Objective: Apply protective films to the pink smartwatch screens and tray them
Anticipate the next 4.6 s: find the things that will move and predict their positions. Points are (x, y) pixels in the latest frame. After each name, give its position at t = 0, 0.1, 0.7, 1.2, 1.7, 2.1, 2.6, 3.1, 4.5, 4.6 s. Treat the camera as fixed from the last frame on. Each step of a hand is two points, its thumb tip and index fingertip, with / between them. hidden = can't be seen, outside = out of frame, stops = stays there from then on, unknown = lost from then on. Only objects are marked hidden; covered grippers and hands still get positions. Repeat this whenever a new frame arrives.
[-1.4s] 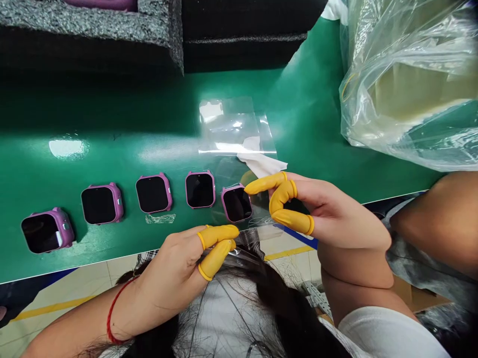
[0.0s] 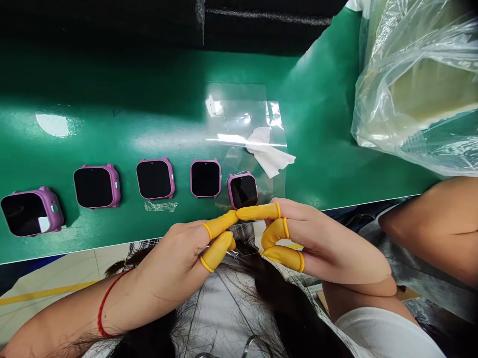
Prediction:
printed protective film: (250, 258) (258, 263) (248, 187) (244, 190) stops
left hand: (227, 236)/(229, 244) (229, 235)/(230, 244) (226, 237)/(236, 227) (228, 235)/(238, 222) (229, 235)/(239, 221) (227, 237)/(238, 221) (229, 237)/(239, 220) (231, 235)/(241, 216) stops
right hand: (268, 259)/(268, 256) (275, 264)/(275, 261) (261, 177)/(274, 195) (256, 174)/(261, 188) (254, 174)/(264, 190) (252, 173)/(264, 189) (253, 173)/(264, 188) (251, 174)/(263, 186) (253, 173)/(261, 187) (257, 171)/(261, 183)

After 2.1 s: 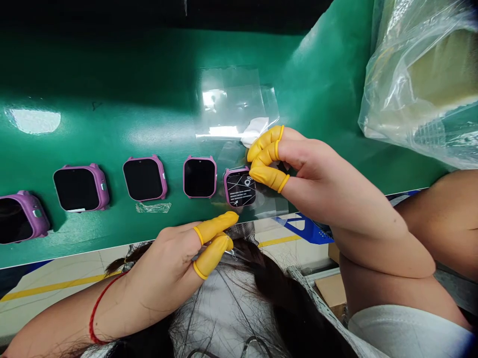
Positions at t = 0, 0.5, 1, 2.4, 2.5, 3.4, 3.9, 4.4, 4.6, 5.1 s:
pink smartwatch: (240, 187) (240, 187) (240, 187) (240, 187) (240, 187) (239, 187) (227, 234) (186, 286) (175, 299) (157, 303)
clear backing sheet of screen films: (230, 260) (230, 259) (230, 259) (231, 260) (231, 261) (229, 266) (250, 292) (220, 339) (208, 353) outside
printed protective film: (240, 188) (241, 188) (241, 188) (241, 188) (240, 187) (240, 187) (229, 233) (188, 286) (177, 297) (159, 302)
left hand: (224, 239)/(236, 220) (226, 239)/(237, 220) (228, 236)/(239, 216) (228, 241)/(240, 215) (227, 241)/(240, 217) (212, 244)/(230, 228) (237, 261)/(227, 184) (216, 307)/(203, 230) (205, 319)/(196, 248) (185, 326)/(187, 252)
right hand: (249, 170)/(263, 187) (251, 170)/(263, 187) (249, 171)/(261, 185) (251, 170)/(260, 185) (255, 168)/(260, 181) (246, 203)/(232, 158) (231, 255)/(216, 177) (178, 347)/(196, 269) (168, 354)/(187, 284) (137, 340)/(148, 283)

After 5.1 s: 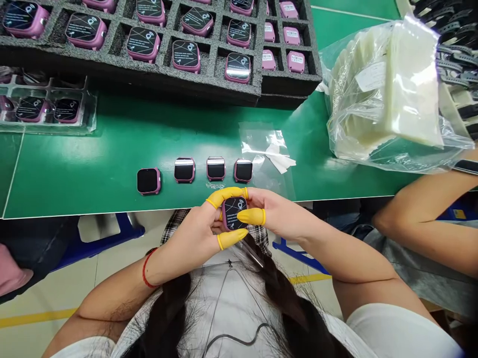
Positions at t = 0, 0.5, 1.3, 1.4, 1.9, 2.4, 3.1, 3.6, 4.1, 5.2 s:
pink smartwatch: (235, 213) (233, 211) (230, 209) (230, 209) (234, 48) outside outside stops
clear backing sheet of screen films: (243, 251) (237, 251) (231, 252) (232, 252) (222, 230) (186, 218) (197, 208) (245, 217) (242, 206) (244, 205)
printed protective film: (236, 213) (234, 211) (231, 208) (231, 208) (234, 48) outside outside stops
printed protective film: hidden hidden hidden hidden hidden hidden hidden (253, 211) (264, 170) (245, 167)
left hand: (247, 231)/(246, 196) (241, 233)/(241, 196) (238, 231)/(234, 194) (237, 230)/(234, 193) (213, 216)/(198, 167) (160, 202)/(154, 169) (179, 200)/(154, 158) (227, 216)/(226, 176) (227, 203)/(237, 183) (237, 210)/(253, 177)
right hand: (231, 222)/(227, 208) (226, 233)/(224, 211) (225, 232)/(217, 212) (221, 230)/(212, 211) (233, 37)/(238, 17) outside (221, 206)/(211, 193) (267, 198)/(264, 201) (273, 165)/(280, 171) (253, 160)/(257, 165)

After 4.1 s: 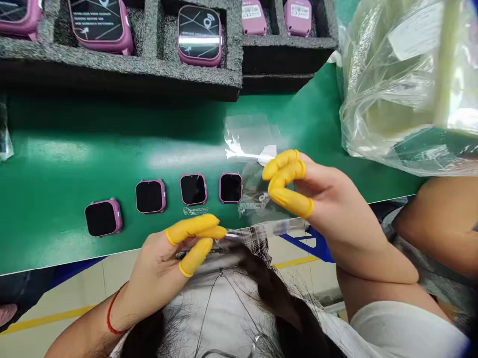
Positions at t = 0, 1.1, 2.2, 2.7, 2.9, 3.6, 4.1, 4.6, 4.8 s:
pink smartwatch: (231, 187) (231, 187) (231, 187) (231, 187) (231, 187) (232, 187) (208, 233) hidden outside
clear backing sheet of screen films: (228, 249) (229, 250) (231, 253) (231, 253) (230, 252) (226, 277) (215, 285) (166, 301) (156, 298)
printed protective film: (254, 202) (230, 186) (230, 186) (230, 186) (230, 186) (232, 187) (209, 232) hidden outside
left hand: (210, 241)/(218, 219) (223, 251)/(240, 206) (225, 247)/(238, 246) (224, 246)/(238, 245) (225, 246)/(237, 245) (215, 252)/(219, 207) (213, 247)/(208, 191) (147, 272)/(141, 192) (153, 268)/(148, 204)
right hand: (266, 195)/(276, 204) (240, 175)/(247, 184) (240, 175)/(246, 183) (240, 175)/(247, 184) (241, 176)/(246, 184) (232, 201)/(230, 175) (200, 262)/(205, 228) unknown

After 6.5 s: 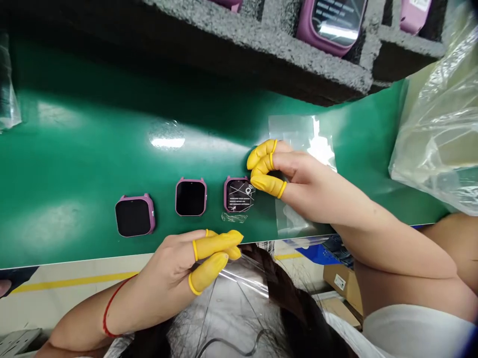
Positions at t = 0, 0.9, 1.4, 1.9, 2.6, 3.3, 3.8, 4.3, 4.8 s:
clear backing sheet of screen films: (240, 275) (242, 275) (242, 275) (242, 276) (242, 278) (242, 282) (217, 321) (173, 304) outside
left hand: (227, 255)/(252, 254) (225, 251)/(248, 245) (226, 248)/(240, 252) (229, 248)/(238, 254) (227, 250)/(239, 253) (231, 250)/(245, 252) (199, 284)/(213, 249) (143, 285)/(156, 241) (90, 342)/(35, 325)
right hand: (252, 181)/(261, 191) (249, 179)/(260, 192) (249, 179)/(260, 190) (249, 180)/(260, 188) (251, 209)/(247, 168) (239, 207)/(237, 176) unknown

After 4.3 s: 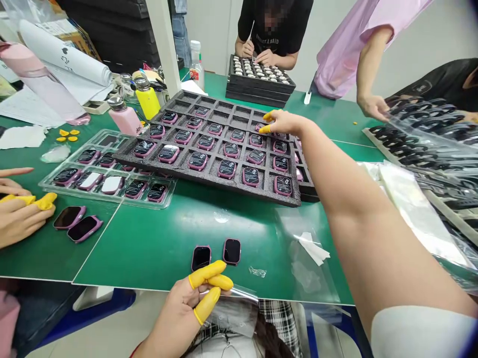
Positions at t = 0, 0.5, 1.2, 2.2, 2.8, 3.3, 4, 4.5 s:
pink smartwatch: (264, 128) (259, 143) (259, 143) hidden hidden hidden hidden hidden
clear backing sheet of screen films: (233, 308) (221, 317) (231, 328) (238, 330) (237, 314) (238, 319) stops
printed protective film: (264, 127) (259, 142) (259, 142) hidden hidden hidden hidden hidden
printed protective film: hidden hidden (239, 322) (237, 250) stops
left hand: (221, 287)/(222, 268) (206, 303)/(203, 274) (213, 323)/(215, 292) (228, 323)/(243, 284) (226, 323)/(241, 272) (226, 317)/(244, 295) (224, 316)/(240, 303) (227, 316)/(240, 306)
right hand: (260, 129)/(264, 121) (236, 323)/(223, 306) (250, 304)/(239, 287) (243, 239)/(249, 246) (241, 240)/(244, 248) stops

